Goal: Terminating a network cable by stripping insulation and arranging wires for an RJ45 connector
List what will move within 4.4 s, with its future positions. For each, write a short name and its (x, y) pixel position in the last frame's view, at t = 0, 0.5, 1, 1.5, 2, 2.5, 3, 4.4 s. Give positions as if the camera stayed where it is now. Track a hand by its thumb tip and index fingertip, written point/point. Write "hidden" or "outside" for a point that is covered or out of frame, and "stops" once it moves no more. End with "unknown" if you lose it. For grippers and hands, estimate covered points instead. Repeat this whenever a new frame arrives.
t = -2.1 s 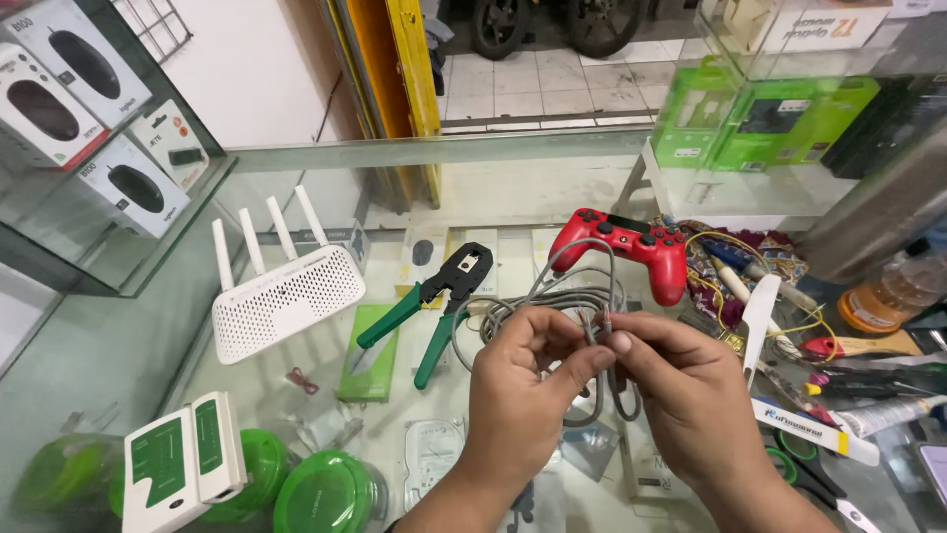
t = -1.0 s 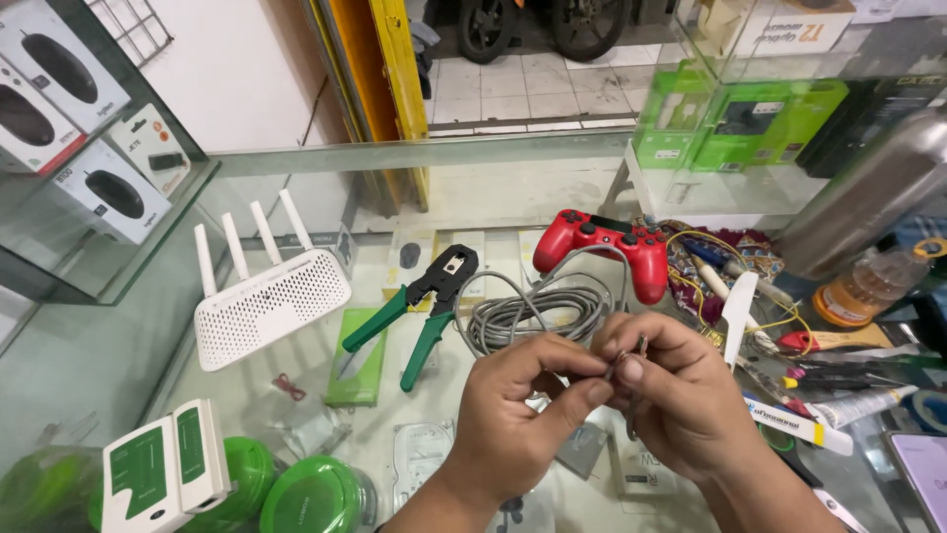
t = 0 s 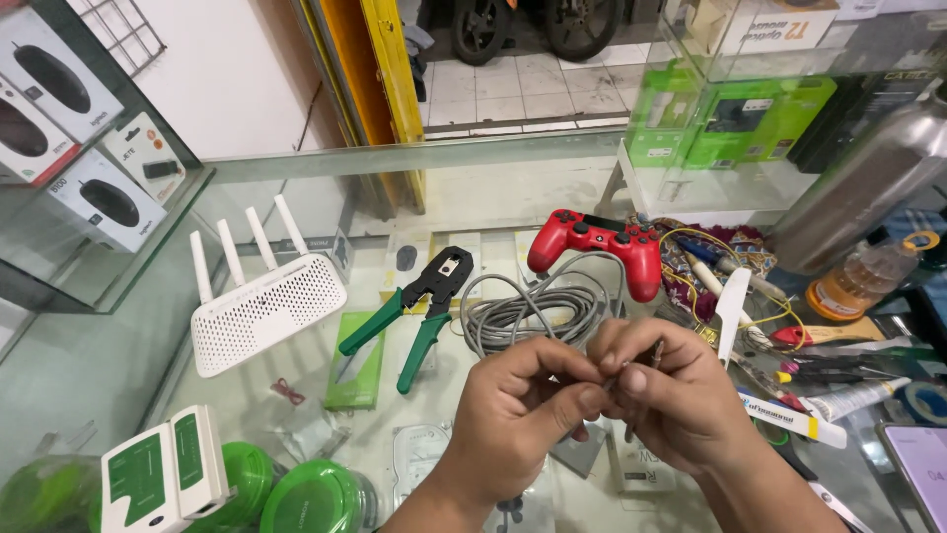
grey network cable: (542, 311) (546, 320) (536, 344) (545, 355) (550, 322) (529, 288) (529, 283) (521, 286)
left hand: (598, 392)/(594, 384) (585, 389)/(586, 381) (523, 475)/(530, 454) (616, 430)/(595, 449) (572, 398)/(576, 383) (566, 333)/(568, 308) (563, 322)/(561, 312) (564, 332)/(555, 318)
right hand: (628, 378)/(615, 368) (714, 297)/(717, 297) (572, 366)/(561, 366) (634, 288)/(587, 324) (613, 312)/(599, 322) (592, 341)/(588, 330) (593, 347)/(581, 345) (600, 347)/(582, 345)

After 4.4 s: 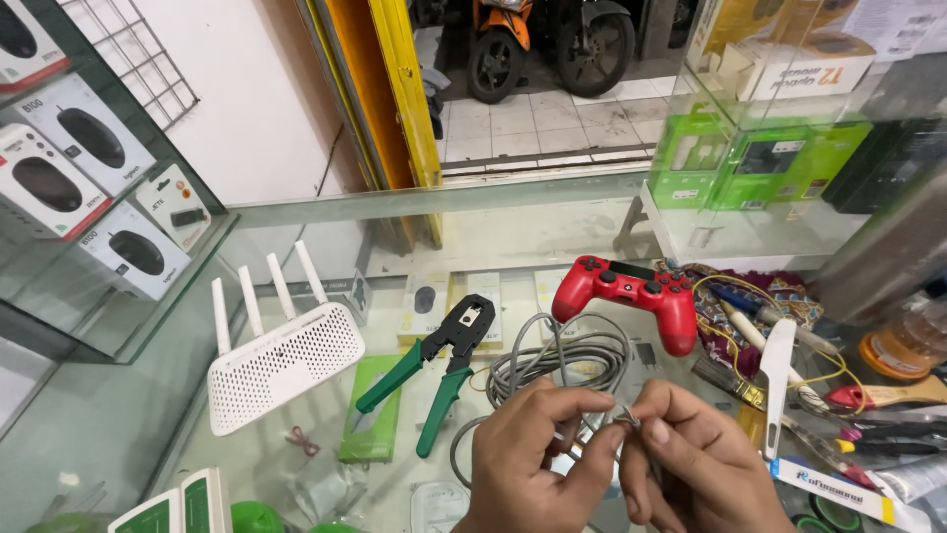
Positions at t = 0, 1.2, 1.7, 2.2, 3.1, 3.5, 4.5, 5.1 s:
grey network cable: (562, 360) (565, 360) (587, 364) (565, 386) (633, 383) (594, 366) stops
left hand: (617, 420)/(607, 405) (619, 426)/(619, 412) (575, 416)/(555, 376) (452, 395)/(460, 387) (618, 409)/(640, 384) (618, 416)/(627, 392) (611, 420)/(615, 384) (605, 424)/(613, 406)
right hand: (653, 427)/(632, 424) (655, 428)/(636, 430) (648, 412)/(631, 401) (659, 395)/(638, 389) (627, 411)/(626, 405) (624, 427)/(618, 421) (623, 429)/(614, 428) (616, 434)/(611, 438)

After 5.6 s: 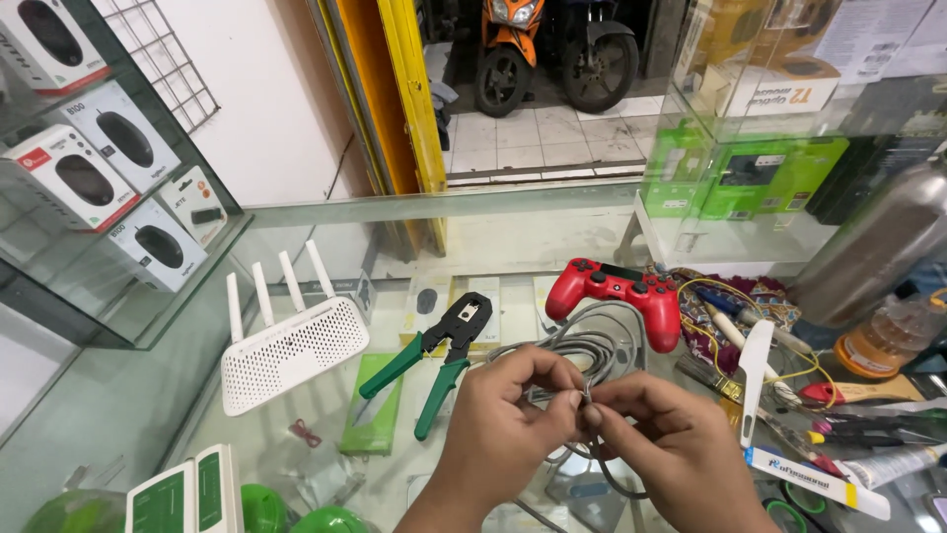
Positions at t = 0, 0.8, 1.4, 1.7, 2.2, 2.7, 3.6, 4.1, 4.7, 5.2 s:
grey network cable: (583, 351) (592, 351) (554, 345) (552, 349) stops
left hand: (573, 398)/(570, 395) (592, 368)/(595, 367) (602, 411)/(605, 416) (597, 412)/(604, 422) (592, 407)/(604, 428) (601, 419)/(623, 420) (598, 422)/(617, 433) (600, 428)/(622, 439) (591, 428)/(610, 439) (597, 429)/(604, 448)
right hand: (592, 414)/(588, 413) (620, 377)/(604, 365) (617, 400)/(612, 393) (626, 407)/(614, 399) (621, 405)/(615, 380) (625, 413)/(619, 395) (624, 418)/(627, 401) (623, 426)/(622, 407) (619, 420)/(620, 420) (618, 429)/(614, 409)

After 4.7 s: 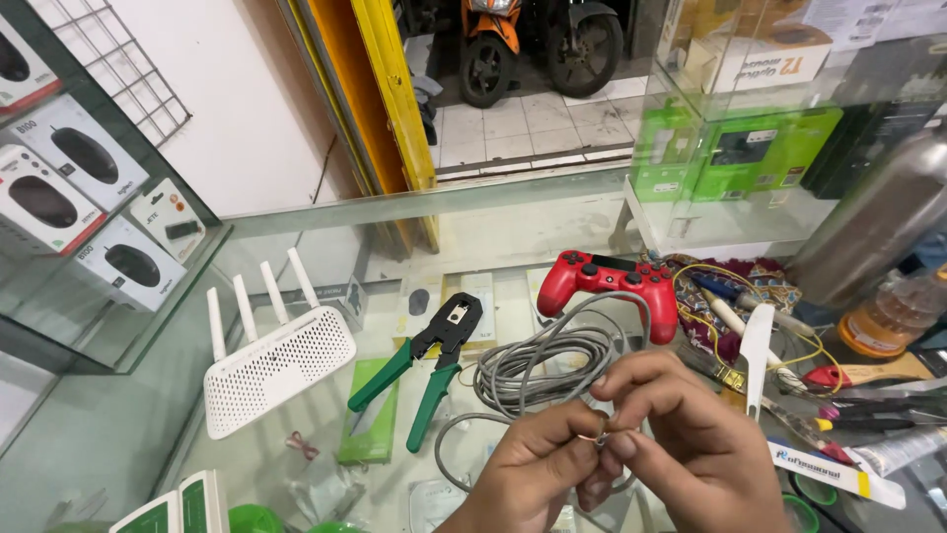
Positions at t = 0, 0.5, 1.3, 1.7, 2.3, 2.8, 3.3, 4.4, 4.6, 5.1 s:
left hand: (590, 444)/(611, 453) (597, 446)/(605, 465) (590, 424)/(604, 438) (603, 447)/(615, 470) (566, 441)/(580, 457) (579, 457)/(596, 477) (577, 450)/(591, 478) (592, 435)/(600, 464) (590, 440)/(605, 468) (590, 452)/(601, 481)
right hand: (619, 436)/(621, 435) (618, 448)/(613, 425) (626, 418)/(608, 402) (621, 421)/(614, 437) (635, 406)/(599, 396) (612, 442)/(593, 437) (612, 440)/(599, 433) (631, 443)/(598, 421) (610, 440)/(606, 435) (632, 439)/(612, 423)

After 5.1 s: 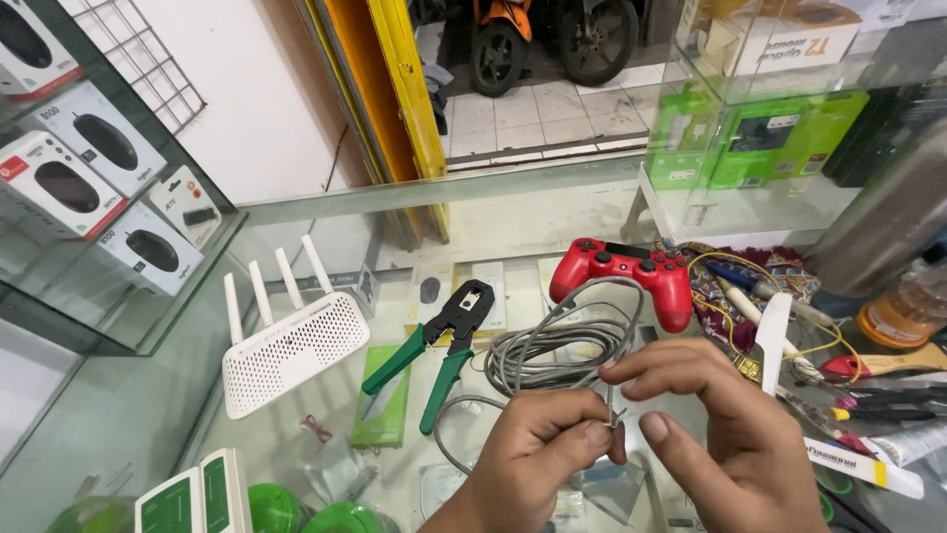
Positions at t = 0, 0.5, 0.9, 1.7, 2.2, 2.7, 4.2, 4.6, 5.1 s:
left hand: (607, 430)/(617, 459) (610, 435)/(617, 465) (595, 437)/(600, 473) (576, 430)/(591, 458) (582, 433)/(590, 463) (591, 422)/(591, 459) (594, 435)/(590, 474) (598, 435)/(595, 476) (603, 447)/(599, 485)
right hand: (651, 417)/(630, 402) (636, 419)/(627, 426) (639, 409)/(618, 415) (634, 419)/(621, 387) (615, 433)/(611, 420) (623, 416)/(615, 411) (632, 428)/(612, 417) (637, 431)/(608, 416) (633, 438)/(624, 435)

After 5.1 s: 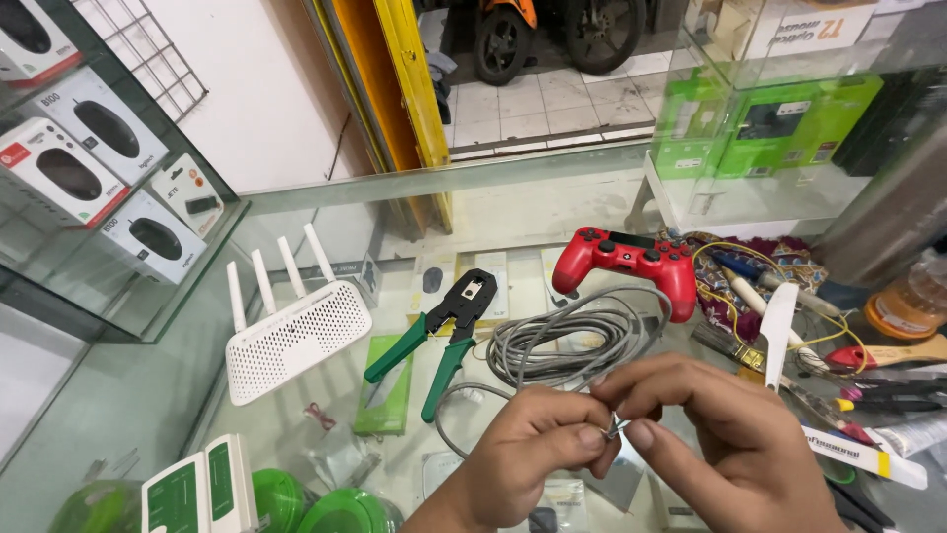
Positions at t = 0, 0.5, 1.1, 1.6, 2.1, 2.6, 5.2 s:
left hand: (603, 436)/(598, 474) (609, 430)/(604, 464) (590, 432)/(581, 466) (601, 439)/(596, 479) (578, 422)/(574, 458) (589, 412)/(591, 450) (595, 392)/(600, 399)
right hand: (633, 428)/(624, 424) (632, 395)/(629, 421) (634, 431)/(607, 421) (629, 416)/(620, 434) (628, 411)/(609, 410) (617, 419)/(620, 423) (639, 381)/(640, 383)

